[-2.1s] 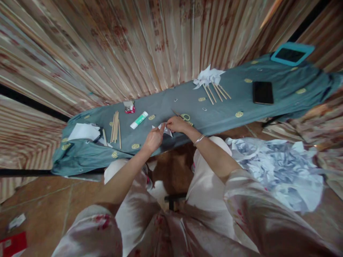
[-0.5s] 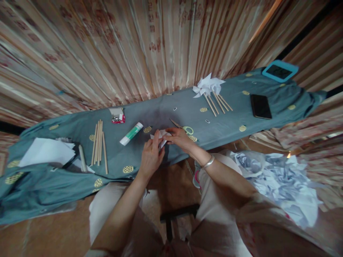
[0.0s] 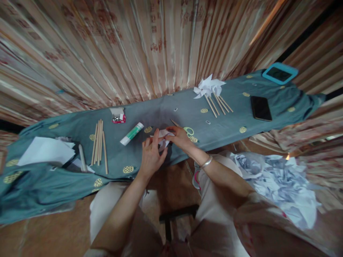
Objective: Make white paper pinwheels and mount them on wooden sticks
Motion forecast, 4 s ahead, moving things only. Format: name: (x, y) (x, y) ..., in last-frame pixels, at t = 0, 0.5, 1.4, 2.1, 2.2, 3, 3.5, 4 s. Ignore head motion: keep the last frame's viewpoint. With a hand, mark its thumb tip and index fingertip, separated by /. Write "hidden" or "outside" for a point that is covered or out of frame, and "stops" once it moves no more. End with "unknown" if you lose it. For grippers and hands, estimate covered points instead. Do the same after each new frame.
white paper pinwheel: (162, 138) (161, 132) (154, 136) (143, 136) (139, 135) (115, 136) (104, 139) (110, 137)
left hand: (167, 147)/(159, 129) (156, 137)/(151, 130) (157, 137)/(155, 136) (144, 137)/(143, 137) (141, 136)/(140, 136) (116, 136)/(120, 136) (106, 138)/(110, 137) (110, 137)/(114, 136)
right hand: (165, 138)/(164, 130) (164, 133)/(165, 123) (157, 138)/(158, 127) (154, 129)/(155, 130) (154, 125)/(153, 128) (120, 119)/(119, 120) (119, 121)/(119, 122) (119, 121)/(118, 123)

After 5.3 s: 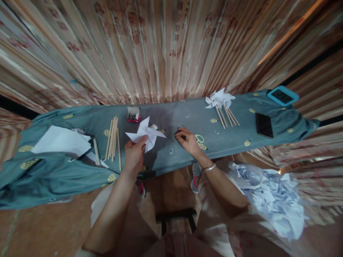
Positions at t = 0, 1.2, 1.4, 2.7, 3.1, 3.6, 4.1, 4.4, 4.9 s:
white paper pinwheel: (146, 133) (154, 130) (156, 130) (156, 130) (160, 129) (160, 128) (169, 133) stops
left hand: (149, 135)/(145, 133) (157, 131)/(155, 130) (158, 131)/(156, 130) (158, 131)/(156, 130) (161, 131)/(159, 129) (162, 129)/(160, 127) (172, 135)/(170, 132) stops
right hand: (177, 137)/(174, 138) (174, 141)/(171, 141) (171, 139)/(169, 139) (168, 145)/(167, 146) (170, 145)/(168, 146) (172, 147)/(172, 150) (175, 136)/(174, 137) stops

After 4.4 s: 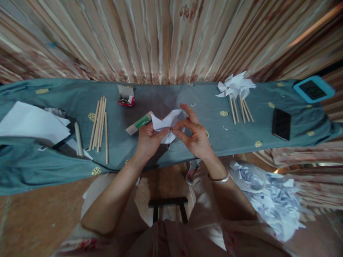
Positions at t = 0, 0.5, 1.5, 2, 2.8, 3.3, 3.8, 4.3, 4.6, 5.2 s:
right hand: (173, 131)/(172, 132) (173, 131)/(173, 131) (171, 128)/(172, 130) (170, 126)/(172, 125) (171, 128)/(170, 128) stops

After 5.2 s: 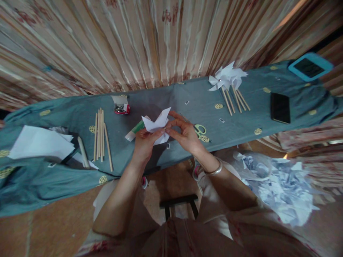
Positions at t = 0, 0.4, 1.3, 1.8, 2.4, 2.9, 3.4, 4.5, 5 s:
left hand: (167, 130)/(162, 126) (166, 129)/(162, 125) (166, 130)/(164, 127) (165, 129)/(163, 127) (165, 127)/(164, 126) (164, 128)/(164, 128) (165, 128)/(162, 125) (163, 127)/(160, 125) (159, 124)/(157, 123)

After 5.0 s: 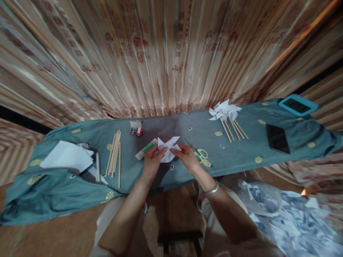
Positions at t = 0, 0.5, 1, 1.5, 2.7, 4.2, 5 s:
white paper pinwheel: (168, 148) (172, 147) (172, 147) (174, 149) (171, 167) (175, 154) (172, 162)
wooden stick: (120, 164) (120, 164) (121, 166) (129, 164) (165, 167) (165, 175) (171, 195)
left hand: (168, 147)/(166, 145) (127, 149)/(128, 147) (122, 153)/(122, 149) (133, 153)/(134, 149) (171, 165)/(173, 167) (174, 161)/(174, 162) (179, 183)/(179, 182)
right hand: (169, 150)/(170, 150) (173, 148)/(173, 148) (173, 148)/(174, 148) (175, 150)/(175, 150) (181, 167)/(174, 164) (175, 153)/(177, 154) (171, 164)/(176, 162)

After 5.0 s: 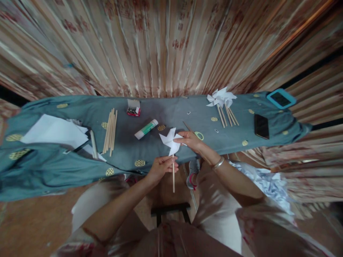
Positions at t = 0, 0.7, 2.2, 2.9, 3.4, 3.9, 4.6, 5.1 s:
white paper pinwheel: (172, 141) (170, 148) (172, 133) (176, 121) (175, 120) (174, 120) (180, 123) (179, 122)
wooden stick: (174, 166) (176, 172) (173, 158) (175, 145) (175, 142) (174, 142) (178, 146) (177, 145)
left hand: (179, 158)/(178, 159) (180, 163)/(180, 165) (179, 150)/(178, 151) (180, 138)/(179, 140) (180, 137)/(178, 138) (180, 136)/(178, 139) (184, 139)/(182, 141) (183, 139)/(181, 140)
right hand: (172, 143)/(176, 142) (172, 150)/(175, 147) (172, 134)/(174, 136) (182, 120)/(183, 127) (180, 123)/(182, 128) (176, 125)/(179, 131) (186, 119)/(185, 122) (185, 120)/(185, 125)

